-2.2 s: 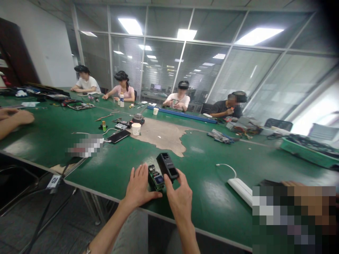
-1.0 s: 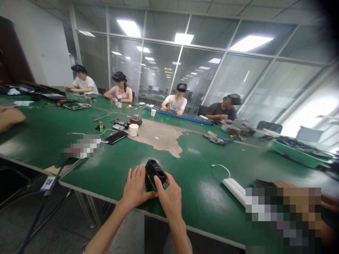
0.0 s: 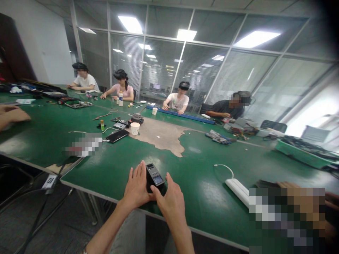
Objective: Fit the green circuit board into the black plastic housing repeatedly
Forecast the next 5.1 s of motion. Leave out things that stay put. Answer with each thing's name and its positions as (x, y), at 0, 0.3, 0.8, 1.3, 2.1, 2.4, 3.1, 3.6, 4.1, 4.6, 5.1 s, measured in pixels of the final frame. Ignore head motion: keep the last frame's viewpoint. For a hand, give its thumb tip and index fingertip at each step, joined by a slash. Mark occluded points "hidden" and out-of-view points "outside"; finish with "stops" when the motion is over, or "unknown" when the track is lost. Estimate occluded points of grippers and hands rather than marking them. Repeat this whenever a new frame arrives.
black plastic housing: (155, 178) (156, 176) (177, 174) (175, 179) (154, 174) (155, 175) (155, 177) (156, 178) (169, 167) (177, 180) (174, 172)
right hand: (156, 186)/(166, 175) (157, 184)/(162, 177) (179, 181)/(185, 177) (175, 184)/(184, 179) (157, 179)/(163, 173) (158, 182)/(164, 176) (158, 183)/(163, 176) (157, 184)/(162, 179) (171, 177)/(178, 171) (177, 186)/(189, 181) (176, 181)/(182, 176)

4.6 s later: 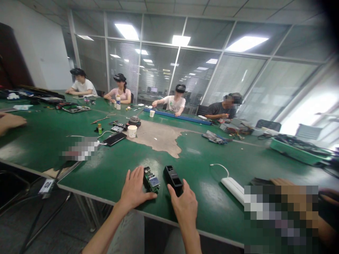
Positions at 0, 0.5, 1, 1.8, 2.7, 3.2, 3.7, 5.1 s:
black plastic housing: (173, 179) (169, 172) (151, 176) (151, 171) (171, 176) (153, 171) (150, 178) (170, 175)
left hand: (156, 196)/(144, 167) (156, 194)/(144, 167) (151, 190)/(140, 163) (151, 190)/(139, 163) (155, 193)/(143, 167) (153, 193)/(144, 168) (148, 190)/(139, 163) (155, 193)/(143, 166)
right hand: (172, 185)/(184, 179) (171, 180)/(177, 176) (152, 180)/(157, 174) (153, 178)/(159, 171) (173, 181)/(179, 177) (156, 177)/(161, 172) (151, 186)/(158, 177) (169, 183)/(180, 176)

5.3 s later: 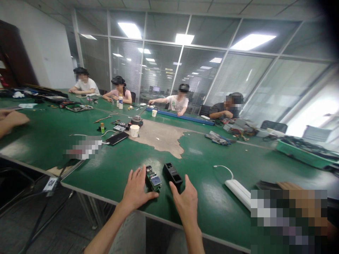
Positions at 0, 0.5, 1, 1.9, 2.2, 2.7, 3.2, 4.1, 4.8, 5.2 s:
black plastic housing: (173, 176) (163, 171) (154, 174) (153, 176) (167, 169) (172, 177) (160, 170) (153, 177) (155, 180) (159, 172)
left hand: (158, 195)/(146, 166) (157, 193)/(146, 168) (155, 192)/(142, 165) (153, 192)/(142, 164) (157, 196)/(146, 168) (157, 195)/(146, 168) (157, 196)/(146, 169) (154, 194)/(142, 164) (151, 191)/(144, 165) (156, 194)/(147, 167)
right hand: (173, 183)/(186, 176) (168, 179)/(172, 173) (157, 179)/(163, 172) (156, 183)/(161, 176) (169, 176)/(176, 171) (171, 183)/(186, 177) (165, 177)/(169, 171) (156, 183)/(160, 174) (155, 185)/(161, 178) (160, 180)/(166, 173)

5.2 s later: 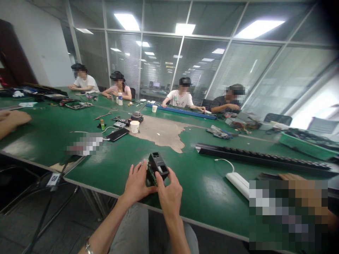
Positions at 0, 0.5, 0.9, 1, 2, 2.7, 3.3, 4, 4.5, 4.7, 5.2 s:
black plastic housing: (158, 166) (174, 168) (174, 170) (173, 170) (155, 169) (156, 173) (173, 170) (168, 166) (155, 169) (155, 169) (155, 173)
right hand: (160, 174)/(166, 167) (175, 172)/(180, 169) (171, 176)/(183, 170) (172, 175)/(180, 171) (156, 173)/(161, 168) (155, 179)/(162, 171) (174, 175)/(180, 170) (172, 173)/(191, 166) (157, 176)/(173, 162) (158, 177)/(174, 163) (156, 182)/(168, 167)

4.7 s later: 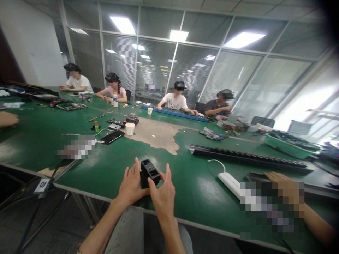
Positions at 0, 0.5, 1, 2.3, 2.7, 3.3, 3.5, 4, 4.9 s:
black plastic housing: (150, 171) (150, 175) (150, 173) (170, 173) (158, 166) (150, 173) (150, 173) (149, 176) (174, 170)
left hand: (150, 186)/(138, 159) (148, 189)/(139, 160) (149, 187)/(140, 160) (153, 193)/(140, 160) stops
right hand: (153, 179)/(168, 164) (151, 184)/(163, 169) (153, 179)/(167, 164) (171, 177)/(187, 169) (162, 172)/(177, 162) (152, 178)/(164, 163) (153, 179)/(165, 164) (150, 182)/(165, 166) (176, 173)/(191, 165)

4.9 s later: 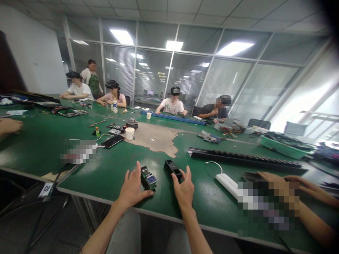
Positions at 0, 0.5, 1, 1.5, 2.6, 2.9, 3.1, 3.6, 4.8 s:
black plastic housing: (173, 171) (173, 172) (160, 169) (151, 172) (149, 175) (151, 168) (165, 165) (170, 170) (149, 175)
right hand: (175, 174)/(188, 166) (173, 176)/(186, 168) (164, 175)/(177, 168) (154, 176)/(166, 163) (151, 181)/(161, 167) (155, 174)/(169, 162) (168, 170)/(182, 162) (171, 174)/(185, 167) (151, 181)/(162, 167)

